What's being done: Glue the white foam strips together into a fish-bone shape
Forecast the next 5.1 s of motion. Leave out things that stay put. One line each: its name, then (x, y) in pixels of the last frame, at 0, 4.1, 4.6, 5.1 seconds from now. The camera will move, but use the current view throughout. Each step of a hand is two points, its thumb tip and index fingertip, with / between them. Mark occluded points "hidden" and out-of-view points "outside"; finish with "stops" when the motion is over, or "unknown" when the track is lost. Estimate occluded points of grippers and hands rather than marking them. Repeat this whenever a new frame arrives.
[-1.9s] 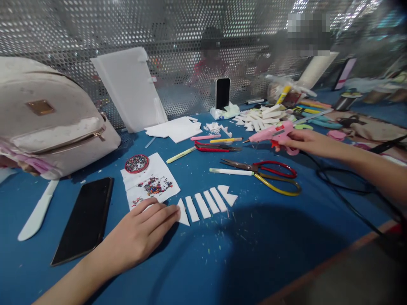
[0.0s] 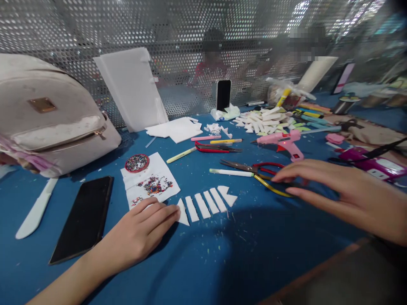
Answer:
right hand: (290, 193)/(276, 182) (231, 187)/(225, 191) stops

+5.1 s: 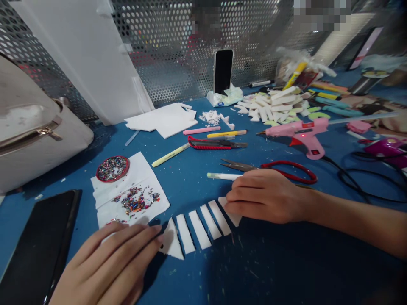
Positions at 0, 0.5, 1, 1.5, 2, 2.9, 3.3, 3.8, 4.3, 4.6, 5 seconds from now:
left hand: (138, 258)/(162, 244) (186, 247)/(184, 205) (202, 249)/(191, 195) (195, 237)/(195, 192) (211, 238)/(203, 186) (215, 232)/(209, 184) (224, 230)/(222, 178) (242, 253)/(232, 214) (265, 295)/(237, 242) (265, 299)/(235, 243) (263, 288)/(233, 244)
right hand: (235, 204)/(227, 206) (235, 204)/(227, 206) (228, 206)/(231, 205) (233, 205)/(231, 208) (233, 205)/(229, 207) (232, 206)/(229, 207) (233, 204)/(230, 206) (233, 205)/(231, 206) (233, 206)/(229, 207) (234, 207)/(230, 208) (241, 237)/(216, 196)

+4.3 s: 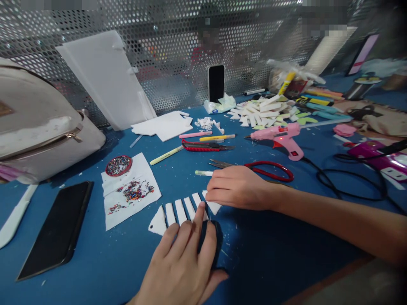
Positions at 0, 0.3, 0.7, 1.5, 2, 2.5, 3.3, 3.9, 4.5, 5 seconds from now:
pink hot glue gun: (282, 136) (282, 136) (282, 136) (282, 136) (282, 136) (271, 148) (242, 177) stops
left hand: (228, 264)/(212, 225) (228, 269)/(211, 226) (227, 260)/(210, 227) (222, 259)/(209, 229) (219, 256)/(211, 228) (214, 250)/(211, 228) stops
right hand: (210, 196)/(210, 198) (211, 196)/(211, 198) (214, 219)/(198, 187) (214, 208)/(203, 193) unknown

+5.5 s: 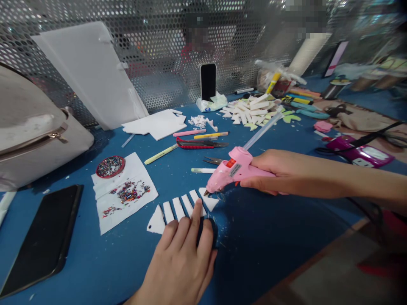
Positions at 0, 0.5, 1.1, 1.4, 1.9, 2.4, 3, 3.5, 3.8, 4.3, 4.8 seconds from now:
pink hot glue gun: (237, 171) (234, 169) (233, 173) (234, 173) (238, 176) (239, 177) (250, 178) (250, 174) (252, 174) stops
left hand: (213, 243)/(209, 222) (213, 243)/(210, 222) (212, 244)/(210, 222) (211, 243)/(209, 222) (213, 244)/(211, 214) (225, 252)/(212, 207) (227, 250)/(211, 207) (225, 246)/(210, 206) stops
right hand: (239, 184)/(272, 191) (237, 181)/(270, 187) (236, 184)/(267, 191) (239, 186)/(269, 191) (241, 186)/(268, 194) (237, 187)/(259, 192) (245, 188)/(267, 193) (246, 185)/(266, 188) stops

